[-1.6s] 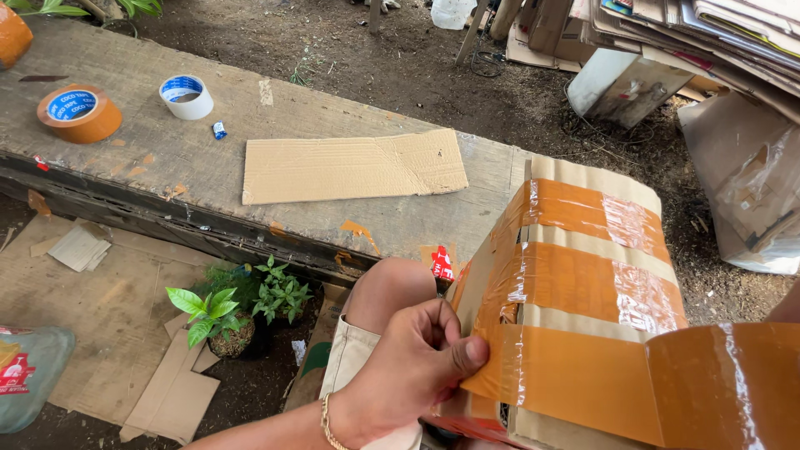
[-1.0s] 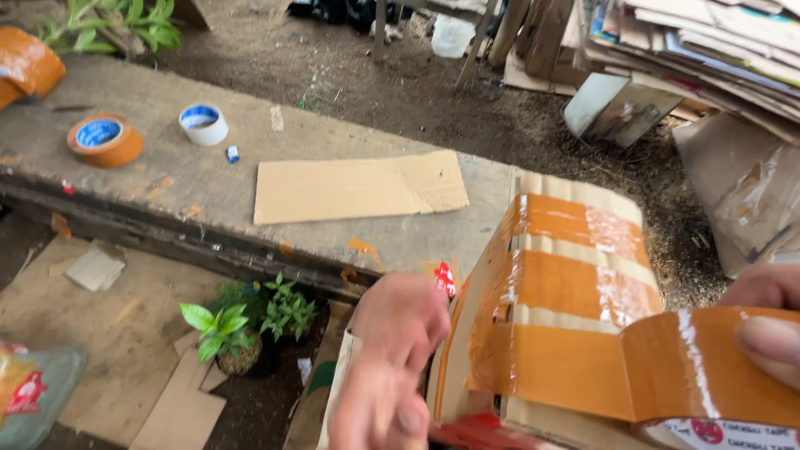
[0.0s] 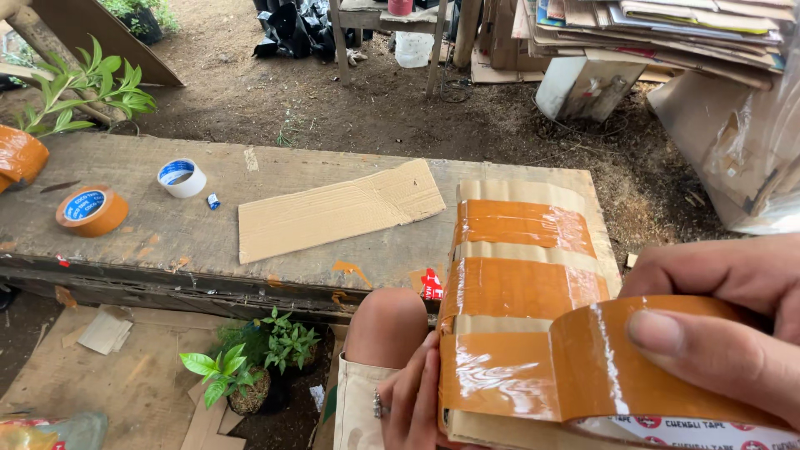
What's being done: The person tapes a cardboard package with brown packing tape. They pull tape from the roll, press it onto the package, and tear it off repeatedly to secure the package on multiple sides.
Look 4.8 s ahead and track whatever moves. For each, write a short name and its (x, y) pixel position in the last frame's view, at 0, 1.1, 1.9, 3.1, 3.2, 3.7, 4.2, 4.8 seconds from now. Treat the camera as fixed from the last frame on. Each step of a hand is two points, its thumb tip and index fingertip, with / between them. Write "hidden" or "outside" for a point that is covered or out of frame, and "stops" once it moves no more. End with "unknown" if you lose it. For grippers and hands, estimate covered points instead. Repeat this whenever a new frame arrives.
taped cardboard package: (525, 306) (549, 283) (566, 268) (566, 291) (572, 290) (583, 295) (536, 292) (561, 287)
brown tape roll with red-and-white core: (669, 381) (587, 403) (691, 434) (640, 420) (643, 421) (602, 426) (650, 403) (650, 403)
left hand: (463, 397)/(423, 346) (550, 412)/(471, 225) (581, 401)/(591, 250) (530, 422)/(596, 420) (539, 420)/(605, 424) (583, 431)/(610, 429) (544, 426)/(566, 421) (570, 436)/(613, 428)
right hand: (637, 330)/(635, 328) (668, 400)/(714, 414) (651, 420)/(695, 434) (647, 373)/(626, 407) (668, 382)/(629, 412) (580, 373)/(601, 425) (616, 296)/(582, 311) (585, 307)/(577, 293)

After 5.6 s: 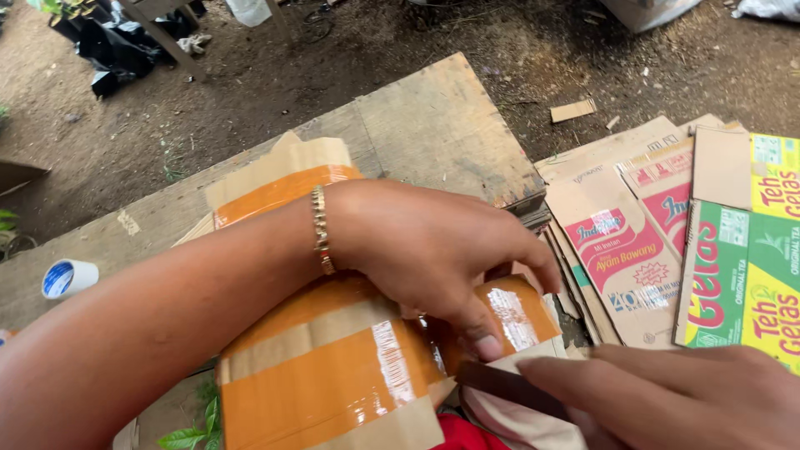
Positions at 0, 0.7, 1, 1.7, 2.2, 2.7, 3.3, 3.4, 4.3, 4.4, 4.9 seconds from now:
taped cardboard package: (319, 312) (323, 310) (322, 312) (315, 312) (320, 328) (319, 282) (320, 285) (325, 291) (352, 305) stops
brown tape roll with red-and-white core: (506, 319) (507, 316) (505, 325) (494, 326) (481, 329) (477, 337) (492, 329) (487, 317) (633, 229) (633, 220) (428, 146)
thin dark metal blade: (519, 390) (454, 351) (467, 288) (487, 188) (487, 188) (487, 188) (487, 188) (487, 188) (487, 188) hidden hidden
left hand: (488, 359)/(547, 278) (488, 348)/(547, 290) (484, 358)/(540, 293) (480, 362)/(541, 296) (480, 333)/(511, 289) (376, 416)/(382, 396) (375, 433)/(372, 412) (379, 437)/(372, 411) (522, 332)/(500, 312) (531, 225)/(523, 153) (371, 210)/(341, 125)
right hand: (590, 417)/(549, 370) (516, 428)/(520, 384) outside/(508, 397) (479, 166)/(468, 158) (532, 281)/(460, 256) (499, 295)/(456, 298) (497, 280)/(489, 302) (498, 267)/(490, 291) (728, 228)/(648, 237) (745, 234)/(649, 220) (537, 233)/(522, 145)

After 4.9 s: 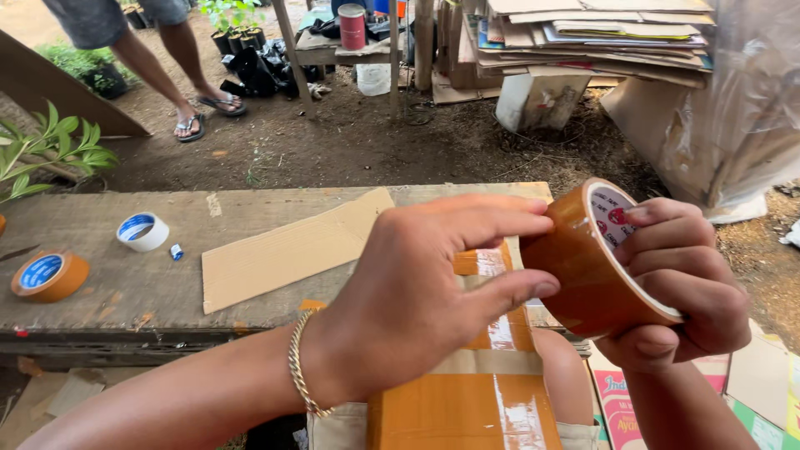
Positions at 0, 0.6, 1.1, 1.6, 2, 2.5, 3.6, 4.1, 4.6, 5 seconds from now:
taped cardboard package: (460, 369) (460, 369) (460, 369) (460, 369) (460, 369) (460, 369) (484, 324) (377, 370) (461, 340) (431, 344)
brown tape roll with red-and-white core: (600, 259) (538, 244) (540, 274) (520, 237) (559, 258) (685, 350) hidden (652, 374) (611, 396) (581, 402)
left hand: (550, 288)/(547, 221) (459, 223)/(450, 218) (407, 261)/(421, 285) (426, 234)/(392, 247) (371, 280)/(381, 214) (369, 387)/(354, 337) (416, 392)/(400, 368) outside/(341, 288) outside/(356, 354) outside/(357, 251)
right hand: (666, 357)/(647, 283) (580, 260)/(569, 233) (523, 207)/(530, 213) (617, 225)/(550, 204) (640, 252)/(600, 241) (696, 295)/(691, 251) unknown

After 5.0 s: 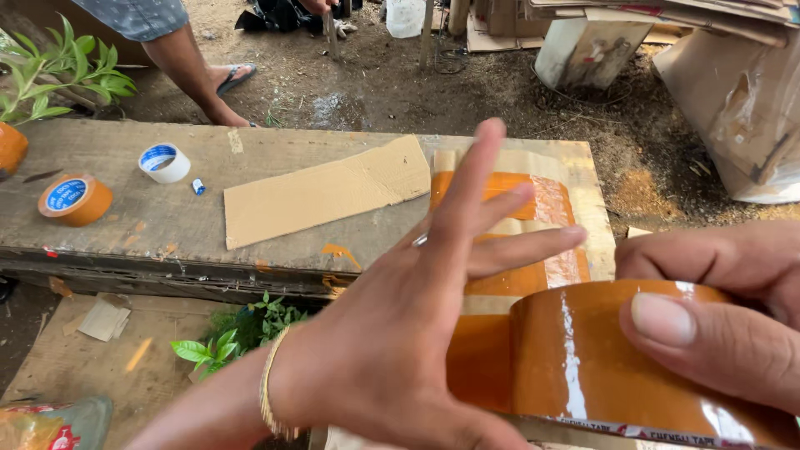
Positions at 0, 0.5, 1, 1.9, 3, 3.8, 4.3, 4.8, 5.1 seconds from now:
taped cardboard package: (506, 281) (512, 270) (519, 266) (581, 265) (554, 271) (451, 295) (439, 294) (428, 294) (508, 279)
brown tape roll with red-and-white core: (631, 363) (594, 390) (670, 431) (659, 428) (635, 435) (611, 424) (648, 402) stops
thin dark metal blade: hidden (571, 263) (571, 263) (571, 263) (571, 263) (571, 263) (571, 263) (543, 284) (581, 280)
left hand: outside/(430, 170) (505, 434)/(515, 196) (496, 406)/(515, 259) (548, 406)/(589, 401) (499, 396)/(558, 395) (437, 418)/(446, 390) unknown
right hand: (636, 324)/(653, 332) (606, 388)/(645, 388) (675, 415)/(714, 431) (623, 391)/(610, 424) (630, 402)/(616, 434) (541, 382)/(564, 424) (601, 296)/(587, 292) (566, 306)/(560, 288) (579, 303)/(580, 286)

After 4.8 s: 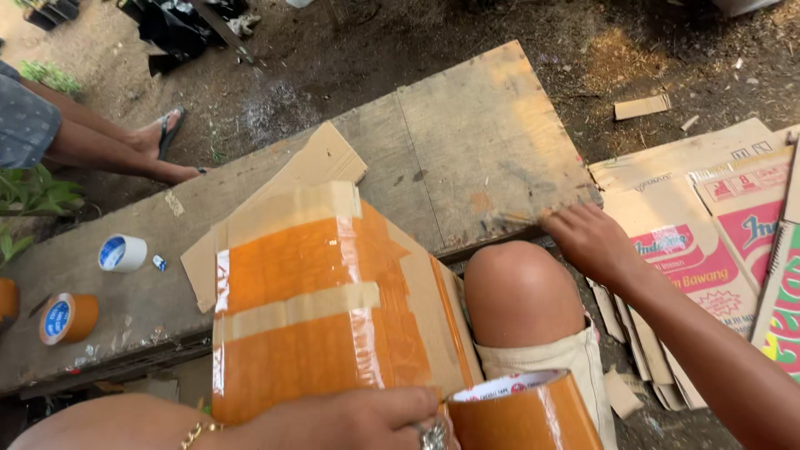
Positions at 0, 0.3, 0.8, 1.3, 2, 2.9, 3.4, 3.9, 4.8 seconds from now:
taped cardboard package: (331, 331) (337, 324) (339, 308) (341, 313) (327, 351) (338, 345) (337, 339) (343, 331) (344, 320)
brown tape roll with red-and-white core: (522, 413) (522, 413) (522, 413) (522, 413) (522, 413) (522, 413) (522, 413) (522, 413) (532, 397)
thin dark metal blade: (522, 219) (560, 199) (572, 188) (578, 247) (594, 398) (522, 397) (526, 433) (527, 187) (534, 201)
right hand: (555, 231)/(543, 215) (567, 223)/(564, 204) (635, 199)/(633, 183) (556, 227)/(551, 199) (635, 385)/(667, 343) (544, 388)/(561, 384) (588, 416)/(589, 407) (534, 177)/(539, 168) (515, 412)/(503, 383)

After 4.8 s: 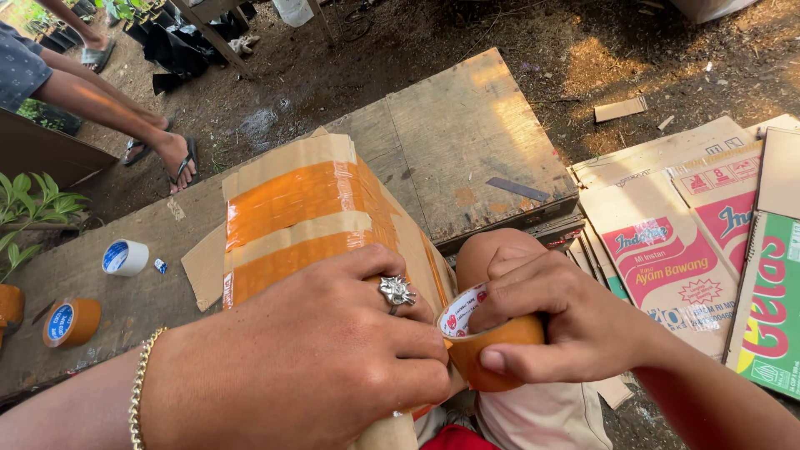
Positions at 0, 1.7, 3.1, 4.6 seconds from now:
taped cardboard package: (328, 275) (358, 276) (388, 264) (367, 230)
brown tape roll with red-and-white core: (494, 335) (590, 204) hidden hidden
left hand: (400, 416)/(430, 396) (492, 319)/(532, 323) (243, 223)/(335, 89) (246, 355)/(242, 230)
right hand: (488, 363)/(478, 342) (604, 177)/(613, 169) (544, 448)/(606, 339) (556, 233)/(460, 85)

